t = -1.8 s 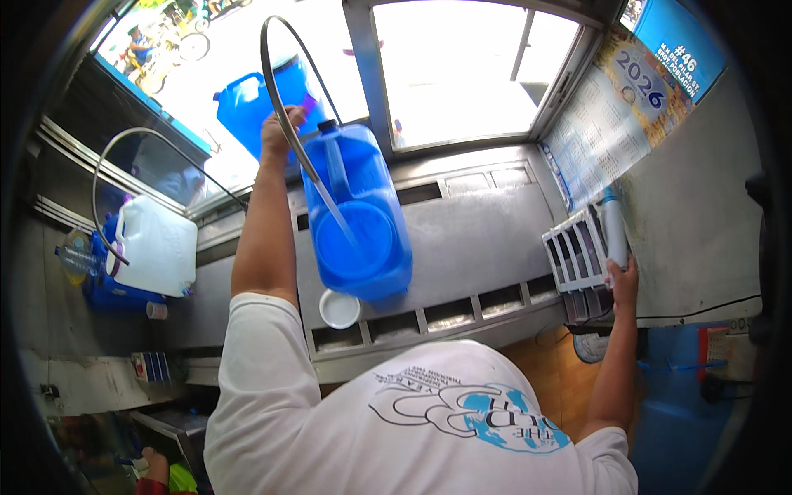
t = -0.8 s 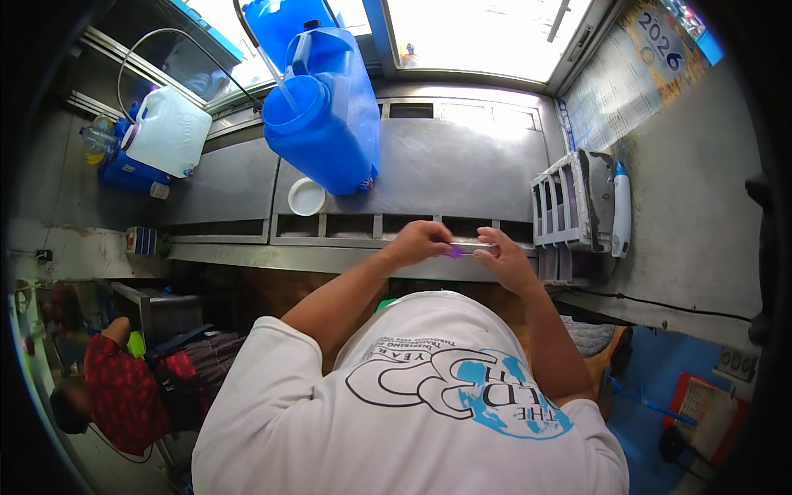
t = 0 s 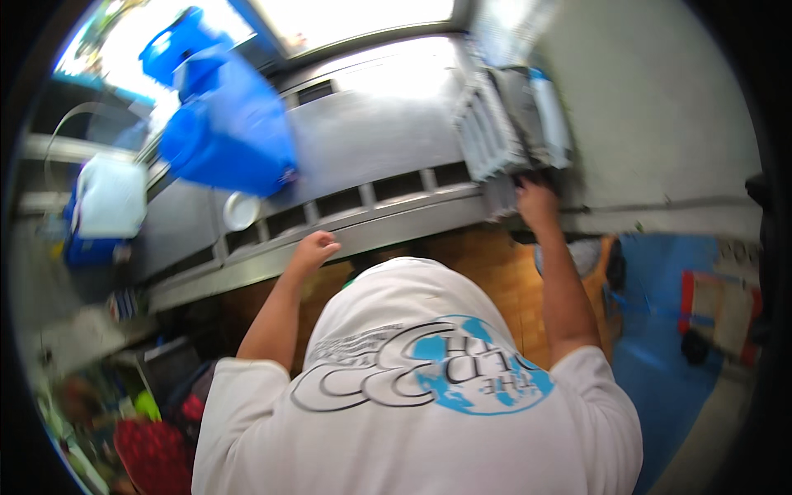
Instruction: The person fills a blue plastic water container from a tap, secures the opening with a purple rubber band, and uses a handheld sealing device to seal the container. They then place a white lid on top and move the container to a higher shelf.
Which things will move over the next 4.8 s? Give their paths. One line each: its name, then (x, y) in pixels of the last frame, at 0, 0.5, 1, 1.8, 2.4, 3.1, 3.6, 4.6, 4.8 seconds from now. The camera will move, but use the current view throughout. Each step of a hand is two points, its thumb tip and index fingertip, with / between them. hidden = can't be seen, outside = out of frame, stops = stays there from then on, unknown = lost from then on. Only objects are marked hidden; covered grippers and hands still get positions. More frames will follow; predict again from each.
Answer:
white and blue heat gun: (551, 119) (551, 119) (551, 119) (551, 119) (551, 119) (551, 119) (557, 120) (368, 63) (333, 52)
purple plastic seal band: hidden hidden hidden hidden (538, 182) (498, 171) (90, 133) (205, 50) (199, 53)
left hand: (338, 246)/(332, 240) (299, 249)/(291, 246) (281, 241)/(276, 237) (351, 210)/(345, 199) (387, 170)/(385, 157) (479, 175)/(488, 167) (91, 135)/(93, 134) (197, 51)/(200, 51) (191, 50)/(196, 51)
right hand: (521, 190)/(522, 179) (527, 184)/(530, 183) (541, 194)/(543, 192) (531, 186)/(533, 183) (540, 183)/(542, 182) (522, 156)/(521, 152) (558, 153)/(576, 143) (379, 98)/(400, 71) (345, 79)/(365, 53)

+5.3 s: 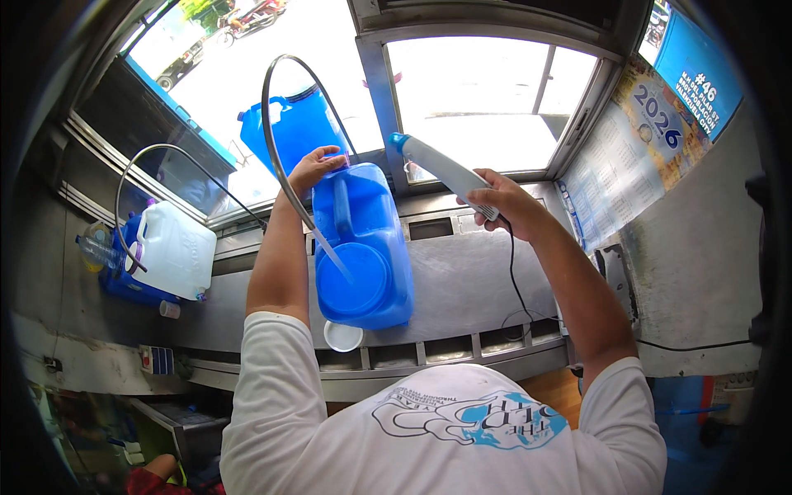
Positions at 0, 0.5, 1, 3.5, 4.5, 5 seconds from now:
white and blue heat gun: (445, 172) (407, 167) (403, 164) (399, 166) (395, 159) (396, 157)
left hand: (345, 157)/(339, 150) (339, 161)/(337, 154) (338, 161)/(337, 154) (327, 172)/(330, 150) (327, 168)/(327, 149) (332, 155)/(336, 150)
right hand: (469, 196)/(465, 179) (437, 166)/(422, 165) (427, 173)/(424, 161) (428, 173)/(418, 156) (422, 166)/(415, 148) (421, 168)/(417, 147)

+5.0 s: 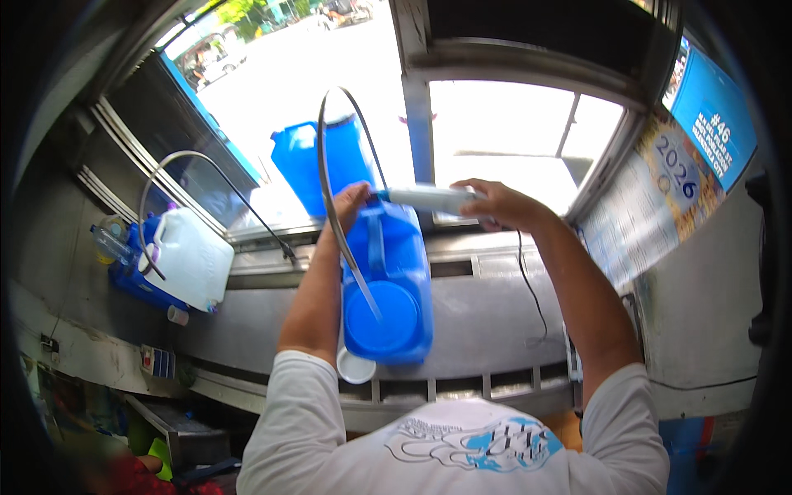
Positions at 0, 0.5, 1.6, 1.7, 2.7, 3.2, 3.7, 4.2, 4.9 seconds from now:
white and blue heat gun: (432, 199) (460, 219) (641, 315) (644, 319) (635, 319) (637, 323) (639, 325) (640, 326) (637, 317)
left hand: (367, 188)/(371, 183) (382, 194)/(379, 189) (383, 197)/(381, 191) (383, 196)/(377, 190) (365, 206)/(369, 197) (370, 201)/(373, 191) (369, 200)/(370, 192) (370, 196)/(373, 194) (376, 200)/(376, 192)
right hand: (459, 215)/(453, 192) (492, 232)/(479, 216) (642, 341)/(644, 335) (641, 347)/(651, 338) (622, 346)/(643, 337) (631, 348)/(645, 338) stops

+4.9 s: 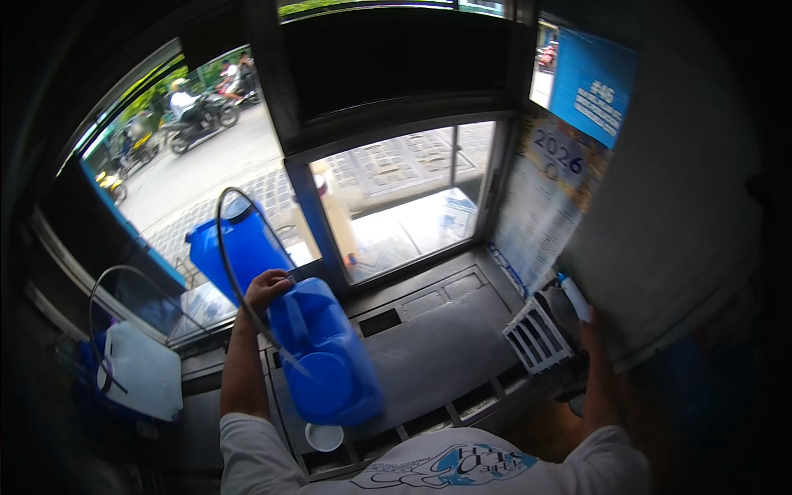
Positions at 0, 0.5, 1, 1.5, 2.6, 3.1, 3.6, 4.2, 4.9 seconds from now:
round white lid: (324, 436) (324, 436) (324, 436) (328, 429) (486, 411) (479, 424) (391, 466) (345, 472) (335, 494)
left hand: (295, 280)/(294, 272) (311, 275)/(295, 285) (316, 269)/(307, 281) (356, 437)/(339, 422) (480, 412)/(455, 385) (481, 435)/(441, 404) (398, 463)/(347, 453) (353, 474)/(315, 455) outside/(309, 490)
right hand: (586, 324)/(596, 309) (596, 328)/(604, 315) (596, 315)/(600, 300) (509, 377)/(510, 363) (487, 395)/(480, 380) (473, 407)/(464, 400) (506, 399)/(504, 388) (449, 427)/(448, 412) (385, 347)/(381, 335)

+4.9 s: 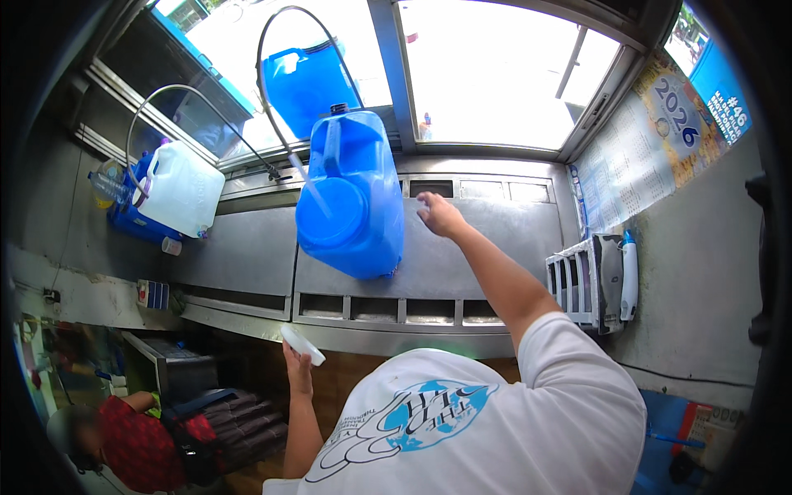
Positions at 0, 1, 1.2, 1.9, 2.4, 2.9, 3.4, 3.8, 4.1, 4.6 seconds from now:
round white lid: (303, 345) (336, 374) (337, 366) (251, 234) (263, 213) (262, 209) (261, 206) stops
left hand: (306, 355)/(286, 334) (351, 386)/(316, 368) (352, 379)/(315, 362) (261, 228)/(238, 256) (275, 209)/(252, 240) (283, 208)/(243, 239) (286, 203)/(242, 237) unknown
right hand: (418, 212)/(420, 198) (381, 160)/(376, 154) (386, 159)/(381, 153) (394, 165)/(406, 151) (394, 158)/(395, 153) (394, 162)/(398, 150) (396, 161)/(402, 151) stops

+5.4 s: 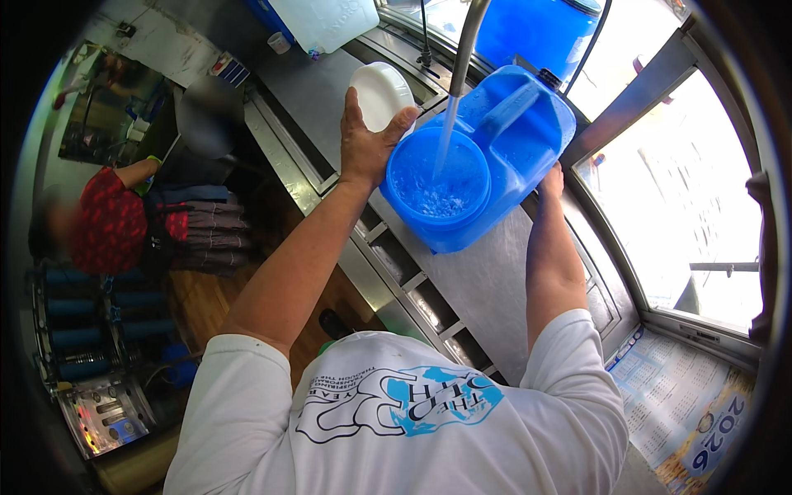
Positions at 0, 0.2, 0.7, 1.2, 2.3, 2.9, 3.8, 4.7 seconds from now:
round white lid: (381, 99) (381, 99) (379, 101) (379, 99) (344, 146) (344, 145) (438, 173) (456, 166)
left hand: (413, 114)/(349, 93) (412, 115)/(349, 94) (411, 115)/(349, 95) (410, 113)/(346, 95) (331, 175)/(345, 138) (312, 185)/(342, 137) (419, 234)/(446, 141) (410, 189)/(446, 118)
right hand: (540, 160)/(552, 160) (538, 158)/(552, 157) (537, 161)/(553, 165) (538, 163)/(556, 166) (535, 167)/(555, 166) (534, 172)/(556, 168) (549, 172)/(560, 161) (462, 235)/(508, 215)

